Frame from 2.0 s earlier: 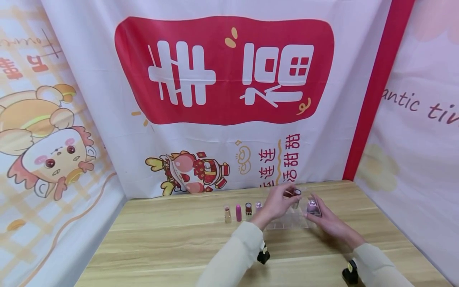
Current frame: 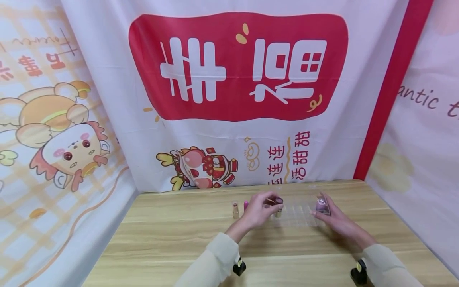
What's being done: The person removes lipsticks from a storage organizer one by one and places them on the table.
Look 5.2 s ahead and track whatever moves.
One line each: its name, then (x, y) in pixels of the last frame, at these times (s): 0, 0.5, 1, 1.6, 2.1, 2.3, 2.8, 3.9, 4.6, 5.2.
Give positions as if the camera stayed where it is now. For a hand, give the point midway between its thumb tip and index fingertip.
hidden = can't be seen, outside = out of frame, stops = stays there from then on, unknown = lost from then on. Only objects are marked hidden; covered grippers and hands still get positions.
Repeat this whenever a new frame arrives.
dark red and gold lipstick: (278, 206) (266, 206) (249, 206) (227, 204) (223, 208) stops
left hand: (279, 203) (266, 202) (250, 200) (227, 200) (222, 204) (221, 205) (222, 207) (216, 203) (218, 205) (241, 207)

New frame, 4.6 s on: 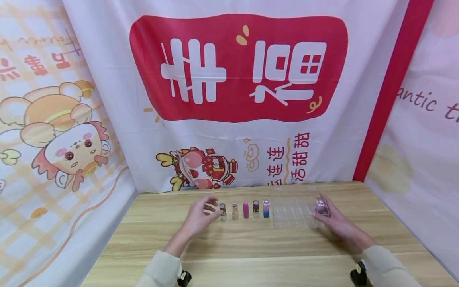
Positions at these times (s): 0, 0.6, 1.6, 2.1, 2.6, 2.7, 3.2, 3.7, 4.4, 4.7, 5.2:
left hand: (217, 206) (240, 207) (276, 201) (294, 198) (302, 197) (304, 197) (310, 199) (314, 202) stops

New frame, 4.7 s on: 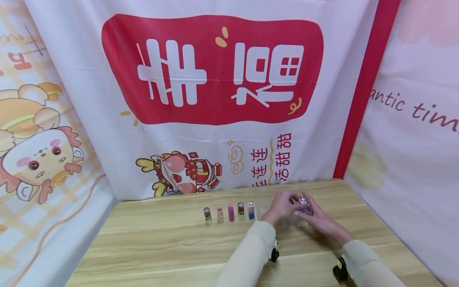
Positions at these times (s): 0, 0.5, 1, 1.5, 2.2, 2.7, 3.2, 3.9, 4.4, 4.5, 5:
pink and blue gradient lipstick: (303, 205) (303, 205) (302, 199) (302, 196) (289, 199) (281, 199) (269, 203) (257, 209) (248, 212) (246, 212) (233, 214)
left hand: (299, 203) (300, 202) (300, 194) (300, 190) (288, 191) (279, 191) (268, 196) (257, 202) (247, 206) (244, 206) (231, 206)

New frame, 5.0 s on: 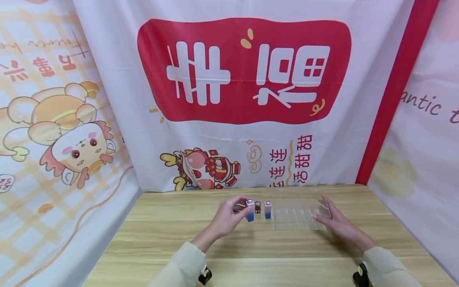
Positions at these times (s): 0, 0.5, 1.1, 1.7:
pink and blue gradient lipstick: (250, 211) (228, 210) (214, 211) (215, 213)
left hand: (249, 204) (226, 204) (213, 207) (212, 208)

